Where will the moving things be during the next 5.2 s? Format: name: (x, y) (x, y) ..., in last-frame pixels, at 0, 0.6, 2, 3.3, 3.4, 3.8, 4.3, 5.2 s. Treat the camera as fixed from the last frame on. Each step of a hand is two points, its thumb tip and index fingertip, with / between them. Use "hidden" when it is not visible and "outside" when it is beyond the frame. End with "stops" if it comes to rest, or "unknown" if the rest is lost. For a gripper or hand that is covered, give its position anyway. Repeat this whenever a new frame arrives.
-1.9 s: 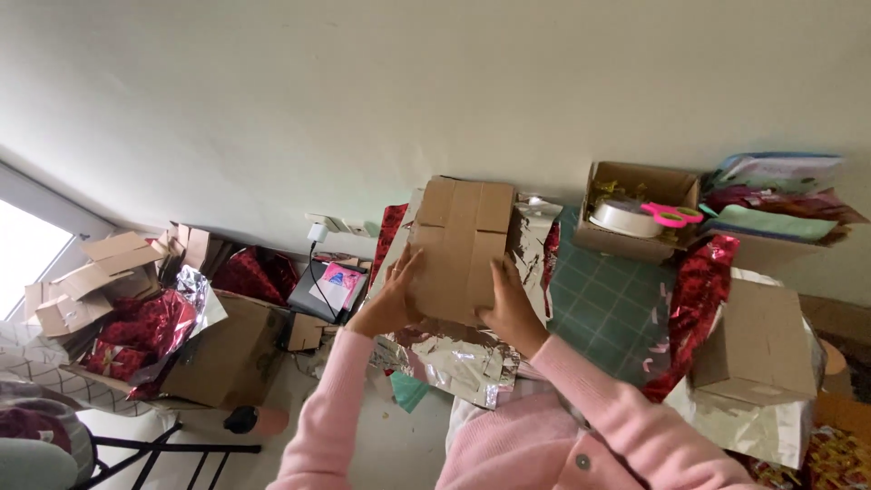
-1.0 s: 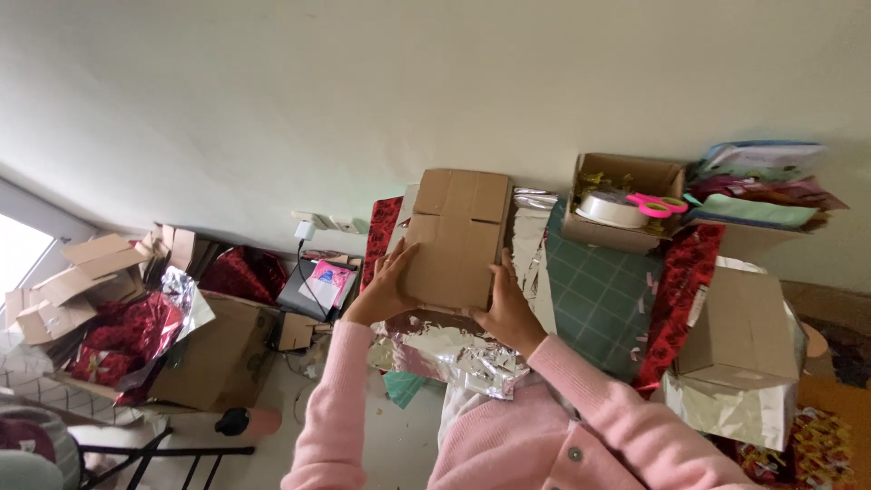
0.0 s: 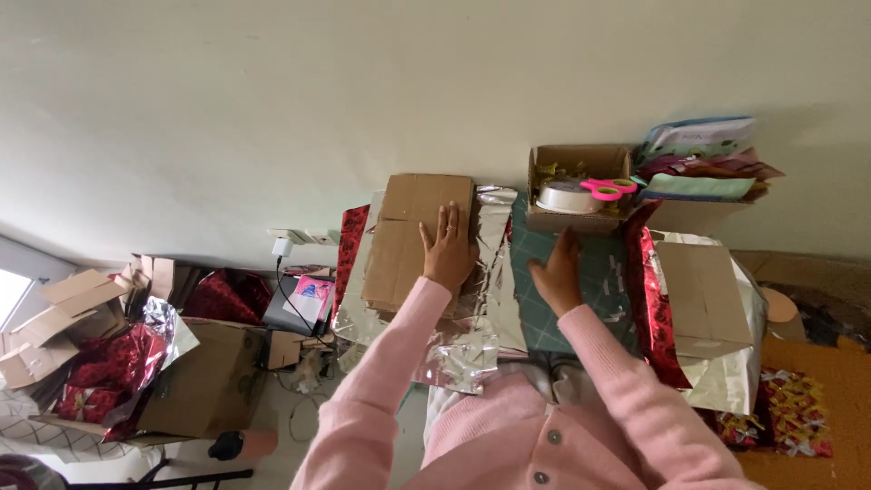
small cardboard box: (700, 298) (700, 298) (571, 290) (570, 293) (570, 295) stops
red and silver foil wrapping sheet: (694, 324) (694, 324) (588, 317) (596, 314) (595, 317) (606, 315) stops
left hand: (473, 250)/(464, 208) (599, 287)/(562, 236) (485, 295)/(491, 289) (530, 294)/(548, 282) (523, 286)/(540, 280) (563, 305)/(555, 245) (572, 308)/(556, 228) (535, 277)/(523, 248)
right hand: (530, 265)/(566, 230) (693, 321)/(734, 275) (544, 338)/(607, 290) (582, 320)/(593, 309) (588, 321)/(601, 307) (581, 324)/(594, 297) (539, 324)/(589, 288) (538, 314)/(584, 281)

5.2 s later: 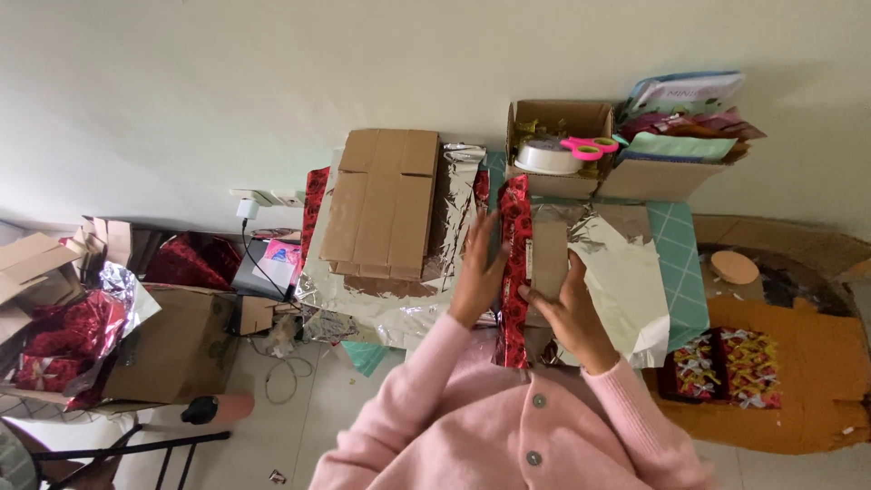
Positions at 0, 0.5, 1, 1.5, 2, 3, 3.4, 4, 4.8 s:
roll of clear tape: (547, 155) (547, 155) (547, 155) (547, 155) (547, 155) (547, 155) (553, 158) (556, 152) (571, 280)
pink-handled scissors: (574, 146) (574, 146) (574, 146) (574, 146) (574, 146) (573, 146) (570, 145) (585, 136) (636, 282)
left hand: (509, 241)/(497, 211) (518, 253)/(518, 212) (524, 263)/(529, 224) (529, 255)/(523, 230) (530, 254)/(530, 217) (531, 231)/(527, 231) (568, 181)/(527, 141) (571, 174)/(521, 130) (578, 325)/(578, 272)
right hand: (511, 280)/(559, 245) (508, 286)/(555, 243) (517, 286)/(557, 241) (518, 275)/(557, 225) (524, 279)/(563, 233) (595, 149)/(592, 143) (581, 142)/(587, 132) (601, 146)/(617, 118) (566, 349)/(602, 260)

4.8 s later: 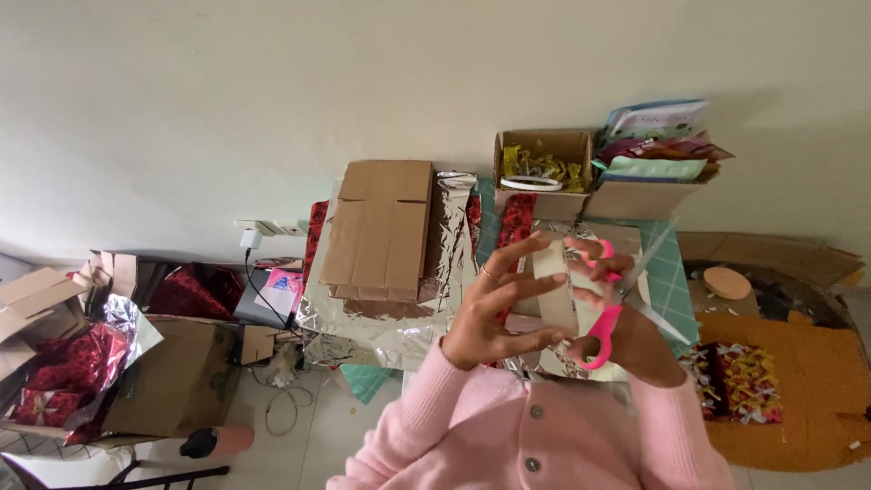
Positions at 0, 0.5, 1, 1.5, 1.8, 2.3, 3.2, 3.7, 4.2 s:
roll of clear tape: (555, 290) (563, 288) (568, 287) (550, 291) (550, 291) (540, 295) stops
pink-handled scissors: (619, 293) (622, 311) (628, 315) (603, 326) (601, 325) (594, 332) (595, 322) (596, 320) (592, 328)
left hand: (566, 335)/(562, 283) (563, 332)/(560, 305) (563, 321)/(559, 302) (534, 315)/(548, 242) (526, 318)/(550, 245) (513, 310)/(536, 252) (520, 321)/(538, 246) (517, 321)/(534, 242) (519, 323)/(536, 249)
right hand: (558, 360)/(588, 274) (544, 335)/(587, 287) (550, 338)/(602, 296) (527, 352)/(582, 291) (526, 348)/(575, 286) (558, 356)/(590, 307) (525, 342)/(560, 287) (525, 345)/(576, 303) (523, 323)/(548, 306)

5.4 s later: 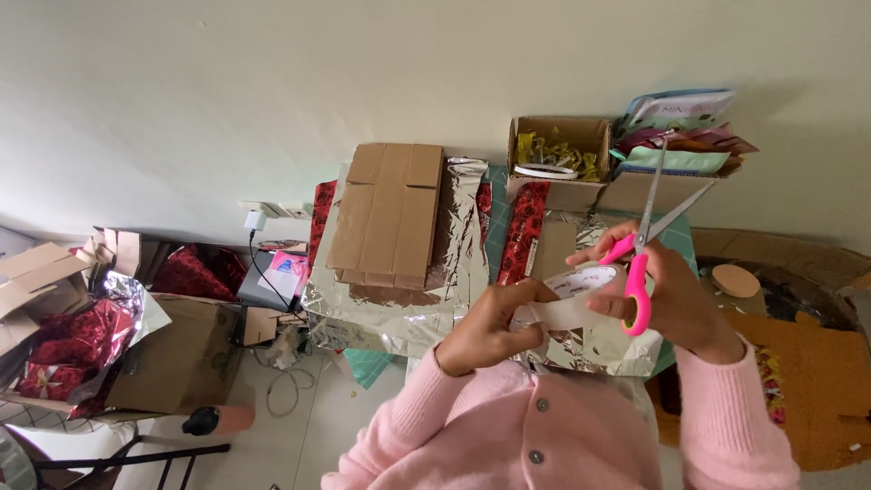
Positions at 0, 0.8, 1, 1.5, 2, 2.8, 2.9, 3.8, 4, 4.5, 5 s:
roll of clear tape: (578, 295) (573, 288) (558, 265) (561, 279) (565, 276) (568, 277) (568, 274) (563, 273) stops
pink-handled scissors: (640, 246) (652, 249) (648, 293) (616, 313) (615, 311) (607, 318) (609, 316) (606, 317) (603, 319) stops
left hand: (538, 332)/(559, 314) (547, 312)/(553, 283) (536, 275)/(530, 225) (533, 302)/(561, 230) (527, 331)/(567, 240) (535, 307)/(565, 310) (537, 316)/(562, 319) (543, 320)/(559, 323) (541, 313)/(555, 318) stops
right hand: (588, 303)/(598, 266) (585, 295)/(603, 252) (563, 324)/(616, 262) (530, 333)/(600, 275) (526, 326)/(604, 278) (574, 283)/(588, 285) (527, 317)/(595, 292) (591, 274)/(594, 287) (583, 278)/(592, 296) (563, 291)/(590, 283) (575, 340)/(601, 306)

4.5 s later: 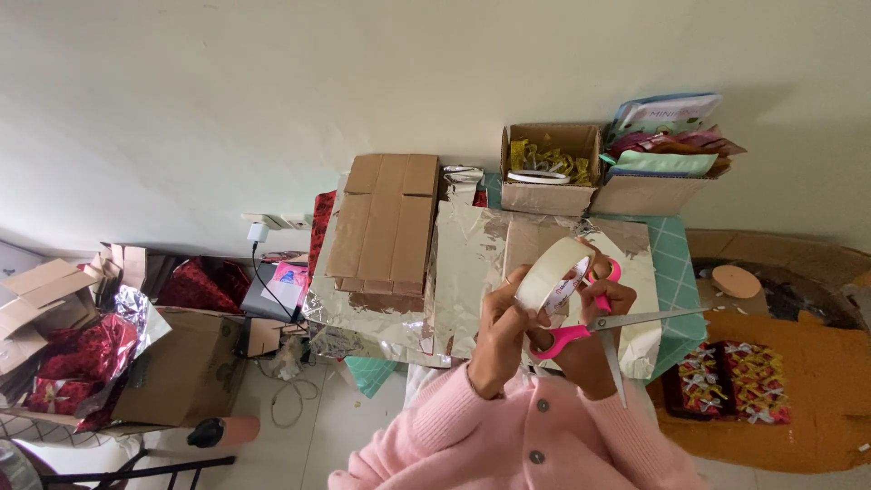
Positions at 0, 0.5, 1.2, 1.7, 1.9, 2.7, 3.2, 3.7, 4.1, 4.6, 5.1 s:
roll of clear tape: (555, 278) (553, 278) (552, 313) (542, 308) (540, 305) (539, 306) (540, 312) (560, 327) (553, 367) (564, 393) (522, 371)
pink-handled scissors: (599, 323) (597, 321) (599, 315) (652, 346) (635, 347) (619, 316) (618, 319) (645, 330) (693, 320) (704, 292) (636, 342)
left hand: (532, 316)/(549, 319) (535, 318)/(548, 322) (565, 383)/(574, 272) (567, 355)/(560, 269) (565, 343)/(554, 265) (561, 342)/(545, 265) (562, 347)/(545, 273) (581, 360)/(570, 288) (568, 359)/(588, 317) (580, 407)/(609, 326) (534, 383)/(562, 298)
right hand: (559, 296)/(586, 287) (574, 345)/(599, 310) (554, 368)/(574, 281) (579, 333)/(611, 312) (575, 320)/(603, 313) (560, 317)/(607, 310) (566, 316)/(595, 315) (584, 302)/(618, 303) (603, 300)/(660, 305) (606, 308)/(663, 296) (627, 398)/(604, 378)

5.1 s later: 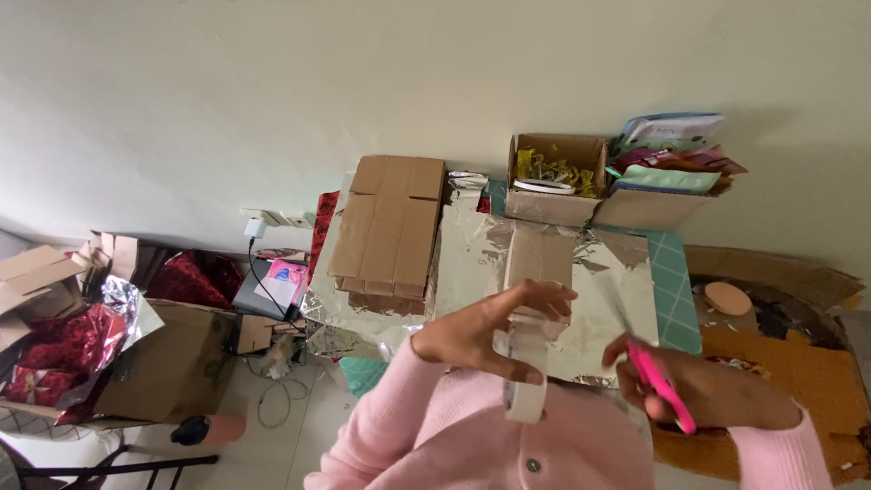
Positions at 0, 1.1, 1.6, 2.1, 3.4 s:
roll of clear tape: (525, 370) (522, 393) (564, 346) (648, 314) (621, 312)
pink-handled scissors: (634, 348) (603, 390) (622, 372) (697, 326) (648, 322)
left hand: (536, 382)/(567, 300) (532, 412)/(589, 340) (574, 367)/(566, 252) (657, 361)/(637, 267) (636, 389)/(632, 317)
right hand: (624, 403)/(601, 383) (617, 437)/(612, 432) (615, 403)/(588, 390) (673, 344)/(669, 322) (638, 296)/(633, 295)

